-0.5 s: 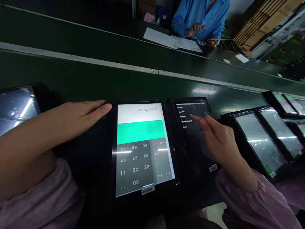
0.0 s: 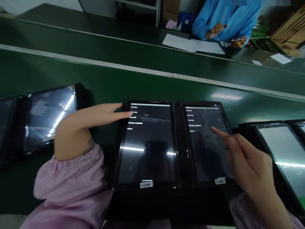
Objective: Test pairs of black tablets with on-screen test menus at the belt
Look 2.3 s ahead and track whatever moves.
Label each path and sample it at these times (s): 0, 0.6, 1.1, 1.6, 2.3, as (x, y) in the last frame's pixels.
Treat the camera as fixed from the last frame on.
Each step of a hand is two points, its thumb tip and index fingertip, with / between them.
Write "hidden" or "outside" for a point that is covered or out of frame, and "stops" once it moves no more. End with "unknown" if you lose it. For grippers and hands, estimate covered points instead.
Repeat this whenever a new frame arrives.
right hand: (224, 135)/(211, 138) (215, 158)/(201, 154) (225, 157)/(214, 157) (219, 141)/(210, 145) (217, 119)/(204, 123)

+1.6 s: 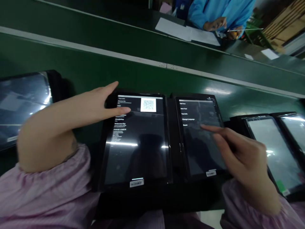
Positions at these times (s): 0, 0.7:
left hand: (129, 107)/(112, 79) (121, 99)/(114, 84)
right hand: (214, 135)/(204, 138) (212, 111)/(199, 116)

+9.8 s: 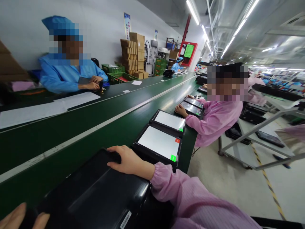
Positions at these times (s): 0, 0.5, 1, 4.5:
black tablet in tray: (98, 194) (105, 200) (98, 193) (98, 195)
right hand: (106, 165)/(104, 149) (110, 159)/(110, 149) (119, 177)/(126, 183) outside

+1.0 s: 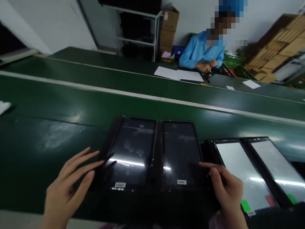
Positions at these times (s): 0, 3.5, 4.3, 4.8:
left hand: (90, 171)/(102, 163) (96, 167)/(98, 158) (104, 169)/(103, 154) (105, 171)/(104, 156)
right hand: (210, 167)/(204, 175) (180, 196)/(171, 183) (183, 191)/(175, 182) (186, 186)/(176, 178)

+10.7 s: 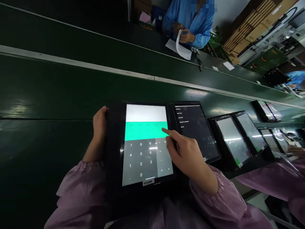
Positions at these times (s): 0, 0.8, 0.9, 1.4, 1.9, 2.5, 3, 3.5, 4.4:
right hand: (167, 138)/(159, 133) (156, 145)/(148, 146) (166, 138)/(164, 148) (167, 134)/(162, 141) (190, 125)/(187, 133) (200, 124)/(205, 138) (196, 129)/(199, 142) (192, 129)/(196, 139) unknown

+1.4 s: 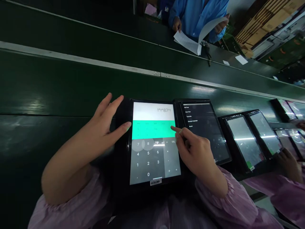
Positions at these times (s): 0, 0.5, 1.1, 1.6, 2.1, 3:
left hand: (130, 120)/(117, 96) (126, 115)/(116, 99) (133, 112)/(125, 99) (133, 112)/(126, 100) (134, 112)/(126, 100) (137, 112)/(129, 99)
right hand: (176, 135)/(170, 141) (201, 125)/(197, 134) (212, 125)/(217, 140) (207, 130)/(210, 144) (202, 130)/(207, 140) unknown

